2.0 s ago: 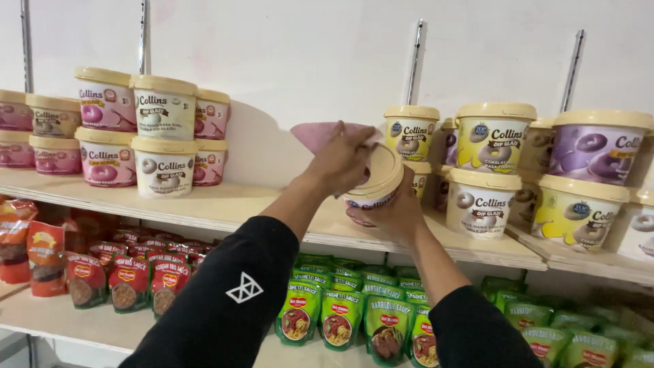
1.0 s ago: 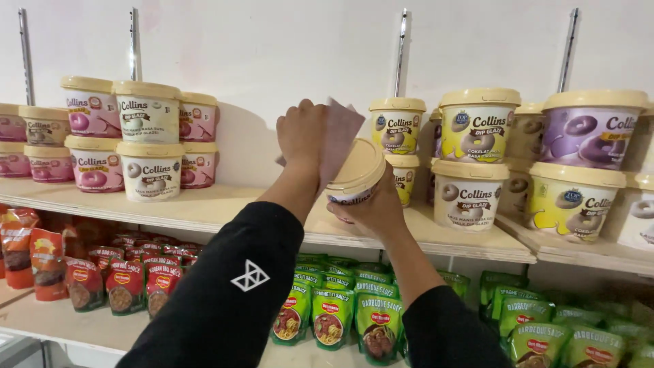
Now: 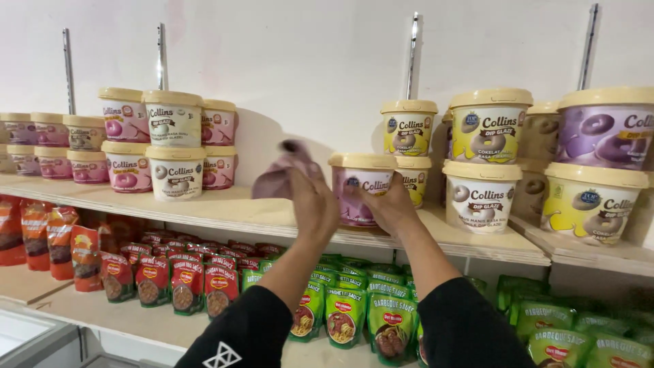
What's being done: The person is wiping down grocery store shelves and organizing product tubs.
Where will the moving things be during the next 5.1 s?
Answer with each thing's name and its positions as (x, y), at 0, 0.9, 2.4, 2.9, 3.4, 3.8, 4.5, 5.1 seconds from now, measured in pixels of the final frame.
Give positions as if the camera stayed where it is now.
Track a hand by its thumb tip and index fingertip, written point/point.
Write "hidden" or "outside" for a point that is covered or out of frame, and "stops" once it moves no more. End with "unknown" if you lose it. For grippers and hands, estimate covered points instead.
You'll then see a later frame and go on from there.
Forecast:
pink cleaning cloth: (282, 176) (330, 170) (321, 172) (356, 179) (332, 176) (314, 177) (331, 204) (331, 203)
pink Collins glaze tub: (363, 190) (381, 172) (374, 182) (371, 185) (372, 182) (378, 179) (392, 198) (412, 200)
left hand: (319, 162)/(305, 144) (349, 161)/(358, 163) (334, 148)/(344, 162) (375, 168)/(345, 167) (345, 171)/(342, 163) (338, 197)/(337, 182) (344, 210)/(347, 206) (343, 214)/(346, 205)
right hand: (350, 188)/(375, 179) (352, 174)/(397, 168) (364, 169)/(378, 168) (374, 180)/(404, 165) (346, 193)/(395, 169) (353, 196)/(415, 161) (380, 187)/(409, 165) (396, 186)/(400, 162)

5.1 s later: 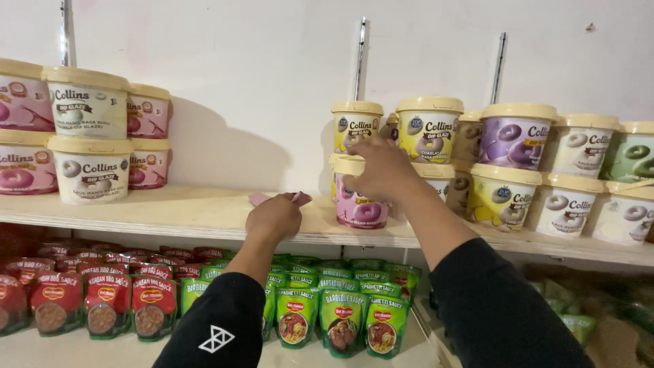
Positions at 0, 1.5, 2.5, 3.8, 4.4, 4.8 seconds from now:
pink cleaning cloth: (280, 199) (280, 200) hidden (246, 204) (305, 146) (299, 140)
white Collins tub with pale donut label: (88, 103) (88, 103) (88, 103) (80, 96) (231, 162) (265, 168)
left hand: (293, 210)/(294, 201) (292, 210)/(294, 203) (289, 208)/(288, 205) (122, 111)/(30, 49) (252, 193)/(211, 142) (292, 205)/(261, 150)
right hand: (346, 181)/(348, 158) (369, 180)/(364, 158) (298, 229)/(277, 187) (223, 210)/(220, 207) (316, 140)/(316, 132) (271, 137)/(272, 123)

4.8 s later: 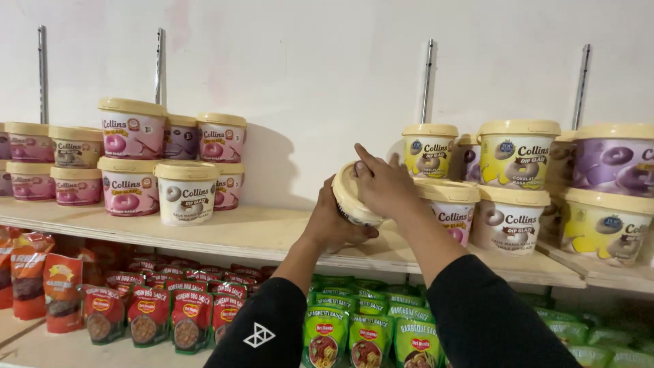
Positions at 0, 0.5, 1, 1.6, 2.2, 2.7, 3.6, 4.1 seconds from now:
pink cleaning cloth: (388, 169) (381, 162) (366, 183) (342, 170) (349, 161) (361, 224) (367, 181) (361, 181)
white Collins tub with pale donut label: (357, 196) (348, 214) (353, 199) (342, 201) (366, 203) (364, 193) (351, 192) (348, 215)
left hand: (383, 232)/(347, 177) (359, 199)/(339, 172) (377, 235)/(341, 177) (375, 229)/(336, 177) (374, 231)/(345, 176) (367, 221)/(345, 167) (369, 229)/(335, 184) (334, 185)/(324, 184)
right hand: (361, 167)/(358, 152) (331, 188)/(334, 167) (361, 207)/(371, 187) (345, 183)/(340, 179) (371, 172)/(359, 165) (357, 211)/(367, 206) (371, 198)/(369, 193) (362, 207)/(359, 172)

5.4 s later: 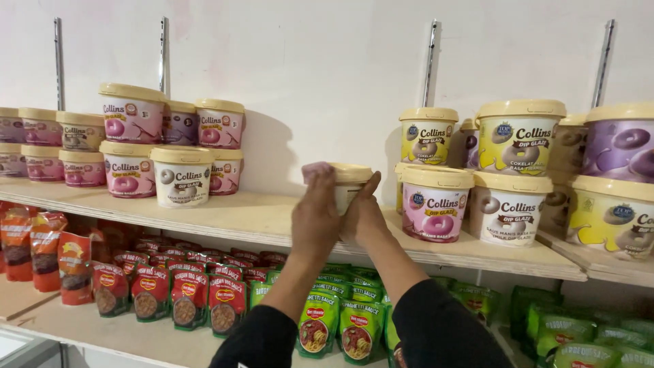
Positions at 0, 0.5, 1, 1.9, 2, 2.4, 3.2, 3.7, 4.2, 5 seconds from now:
pink cleaning cloth: (317, 171) (294, 171) (302, 179) (297, 188) (300, 190) (302, 181) (308, 161) (292, 153) (301, 159) (315, 169)
white Collins tub with pale donut label: (348, 192) (333, 197) (335, 191) (336, 199) (332, 198) (341, 194) (345, 192) (339, 198) (344, 194) (357, 195)
left hand: (326, 185)/(333, 166) (290, 166)/(295, 161) (302, 182)/(306, 190) (300, 191)/(286, 176) (295, 188)/(288, 183) (312, 182)/(313, 171) (323, 173)/(326, 157) (295, 148)/(289, 140) (323, 163)/(321, 157) (340, 183)/(337, 166)
right hand: (329, 211)/(377, 176) (320, 218)/(365, 174) (316, 215)/(355, 182) (320, 209)/(368, 189) (321, 208)/(362, 192) (325, 209)/(360, 191) (334, 214)/(377, 179) (325, 213)/(363, 189) (323, 209)/(359, 197) (347, 204)/(382, 184)

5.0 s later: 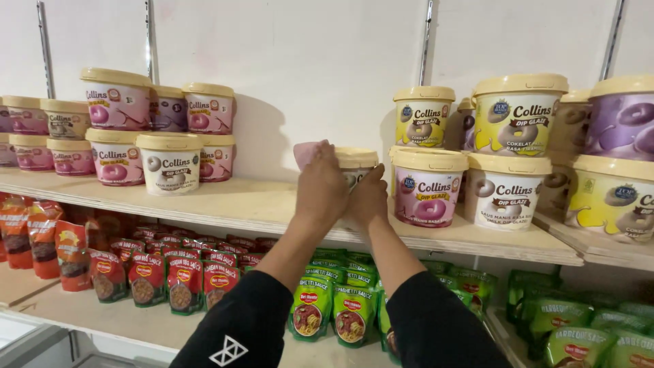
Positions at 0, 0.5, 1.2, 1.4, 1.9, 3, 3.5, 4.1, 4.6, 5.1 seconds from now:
pink cleaning cloth: (308, 153) (304, 145) (304, 162) (309, 169) (309, 180) (324, 201) stops
white Collins tub with pale donut label: (354, 179) (346, 183) (341, 182) (346, 182) (349, 181) (452, 109) (440, 113) (439, 113) (434, 114) (431, 115)
left hand: (333, 167)/(330, 150) (322, 147)/(320, 140) (317, 189)/(317, 191) (302, 181)/(307, 180) (296, 194)/(298, 191) (306, 195)/(302, 199) (304, 194)/(301, 196) (306, 193)/(302, 199) stops
right hand: (343, 189)/(380, 167) (318, 192)/(371, 169) (322, 199)/(367, 175) (319, 200)/(370, 174) (325, 196)/(369, 180) (431, 127)/(465, 110) (423, 130)/(459, 116) (410, 136)/(447, 121) (404, 143)/(450, 133) (402, 141)/(448, 133)

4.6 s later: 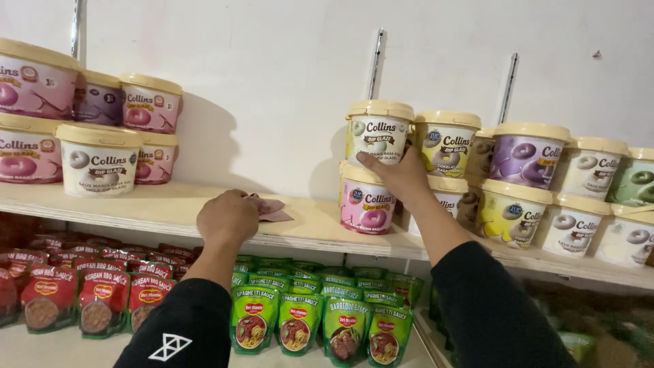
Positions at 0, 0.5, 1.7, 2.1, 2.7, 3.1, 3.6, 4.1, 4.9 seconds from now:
white Collins tub with brown donut label: (99, 160) (99, 160) (99, 160) (99, 160) (99, 160) (99, 160) (99, 160) (99, 160) (109, 143)
left hand: (252, 200)/(248, 206) (252, 201)/(246, 207) (251, 201)/(248, 205) (252, 203)/(245, 206) (254, 204)/(250, 211) (254, 203)/(255, 208) (248, 205)/(250, 213) (141, 172)/(104, 124) (146, 166)/(99, 131)
right hand: (353, 157)/(390, 153) (352, 156)/(389, 153) (350, 155)/(392, 155) (354, 154)/(398, 153) (352, 156)/(399, 153) (342, 166)/(389, 136) (255, 224)/(247, 206) (258, 219)/(260, 218) (259, 214)/(267, 212)

